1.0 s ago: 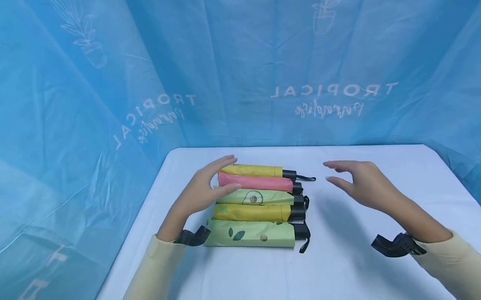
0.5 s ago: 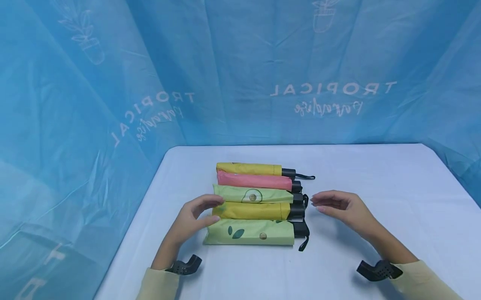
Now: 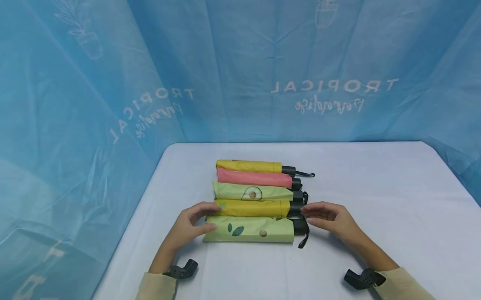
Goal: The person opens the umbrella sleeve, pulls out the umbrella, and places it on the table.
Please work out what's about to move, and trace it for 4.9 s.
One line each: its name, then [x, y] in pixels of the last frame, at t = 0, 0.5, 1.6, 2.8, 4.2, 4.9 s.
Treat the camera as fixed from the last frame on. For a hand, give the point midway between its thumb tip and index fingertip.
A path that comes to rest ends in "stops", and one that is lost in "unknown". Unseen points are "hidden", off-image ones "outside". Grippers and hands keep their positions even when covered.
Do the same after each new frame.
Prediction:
green leaf-print umbrella sleeve: [250, 230] [250, 228] [251, 234] [251, 226] [243, 221] [237, 222]
black umbrella with yellow and red tip: [300, 227] [299, 226] [302, 230] [308, 224] [320, 221] [327, 224]
left hand: [212, 216] [216, 226] [228, 234] [223, 224] [215, 217] [208, 218]
right hand: [301, 215] [295, 222] [287, 229] [300, 223] [333, 219] [352, 223]

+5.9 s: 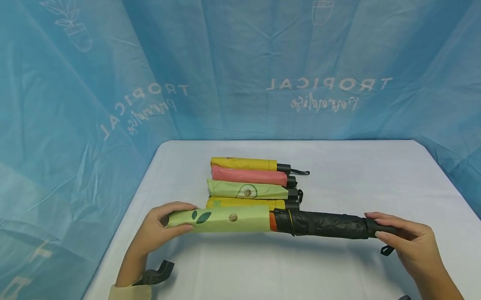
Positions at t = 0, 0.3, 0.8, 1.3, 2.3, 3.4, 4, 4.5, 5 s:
green leaf-print umbrella sleeve: [220, 220] [219, 222] [218, 225] [220, 227] [227, 236] [231, 242] stops
black umbrella with yellow and red tip: [329, 225] [335, 229] [353, 236] [362, 241] [361, 241] [362, 249] [358, 255] stops
left hand: [188, 217] [188, 218] [188, 222] [191, 224] [200, 230] [203, 236] [201, 198] [227, 203] [226, 205]
right hand: [369, 225] [377, 229] [396, 235] [401, 238] [395, 236] [396, 245] [361, 195] [291, 194] [285, 200]

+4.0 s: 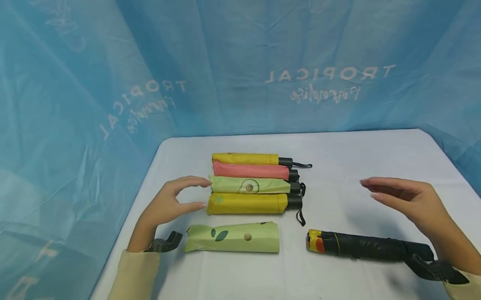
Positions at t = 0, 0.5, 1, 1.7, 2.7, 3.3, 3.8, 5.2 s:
yellow umbrella sleeve: [248, 203] [248, 203] [248, 203] [248, 207] [248, 207] [248, 207] [249, 206] [256, 189]
black umbrella with yellow tip: [295, 202] [295, 202] [295, 202] [294, 203] [296, 205] [296, 205] [298, 202] [317, 186]
left hand: [203, 194] [229, 198] [228, 200] [229, 205] [225, 208] [227, 208] [228, 205] [227, 190]
right hand: [364, 186] [293, 188] [288, 194] [284, 202] [282, 206] [281, 206] [282, 204] [303, 185]

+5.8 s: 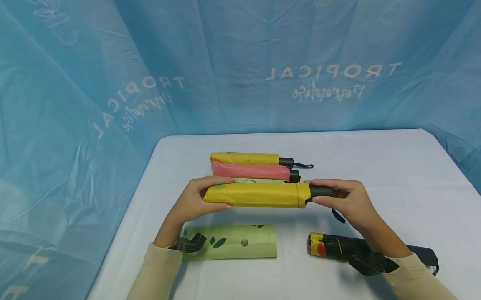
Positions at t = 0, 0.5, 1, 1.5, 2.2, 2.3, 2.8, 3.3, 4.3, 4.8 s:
yellow umbrella sleeve: [257, 195] [252, 195] [246, 195] [240, 194] [237, 194] [237, 195] [230, 197] [228, 196] [220, 200] [227, 209]
black umbrella with yellow tip: [320, 192] [319, 192] [319, 193] [320, 194] [325, 195] [325, 195] [326, 198] [332, 200] [354, 207] [362, 215]
left hand: [226, 194] [221, 194] [216, 194] [210, 194] [206, 194] [206, 194] [199, 195] [196, 194] [189, 198] [199, 204]
right hand: [307, 190] [309, 190] [316, 191] [322, 190] [338, 192] [339, 193] [348, 194] [361, 196] [393, 205] [396, 213]

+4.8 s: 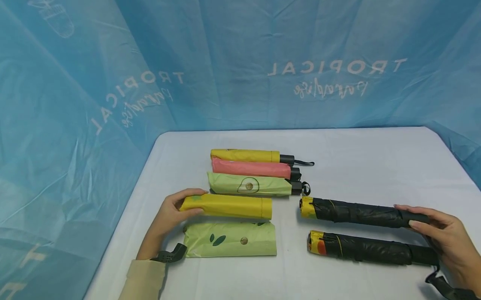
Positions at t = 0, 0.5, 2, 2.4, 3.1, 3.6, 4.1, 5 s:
black umbrella with yellow tip: [363, 213] [359, 219] [355, 225] stops
left hand: [198, 201] [201, 206] [175, 196] [187, 172] [209, 176] [215, 186] [222, 191] [221, 187]
right hand: [397, 211] [393, 216] [411, 203] [384, 169] [289, 174] [283, 185] [280, 190] [281, 185]

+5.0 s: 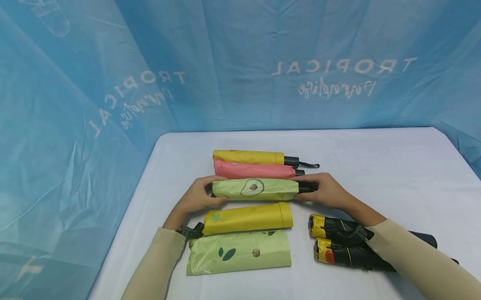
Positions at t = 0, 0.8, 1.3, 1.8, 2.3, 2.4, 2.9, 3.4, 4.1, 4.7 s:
green avocado-print umbrella sleeve: [255, 189] [257, 177] [261, 174] [261, 174] [262, 175] [262, 175] [264, 178] [262, 177] [253, 176] [251, 176]
black folded umbrella: [307, 187] [314, 175] [322, 172] [325, 173] [325, 174] [326, 175] [330, 178] stops
left hand: [224, 191] [219, 178] [223, 177] [222, 177] [222, 178] [222, 177] [223, 179] [222, 178] [215, 176] [213, 175]
right hand: [286, 189] [297, 175] [303, 171] [306, 172] [307, 172] [307, 173] [313, 177] [319, 176] [327, 174] [334, 174]

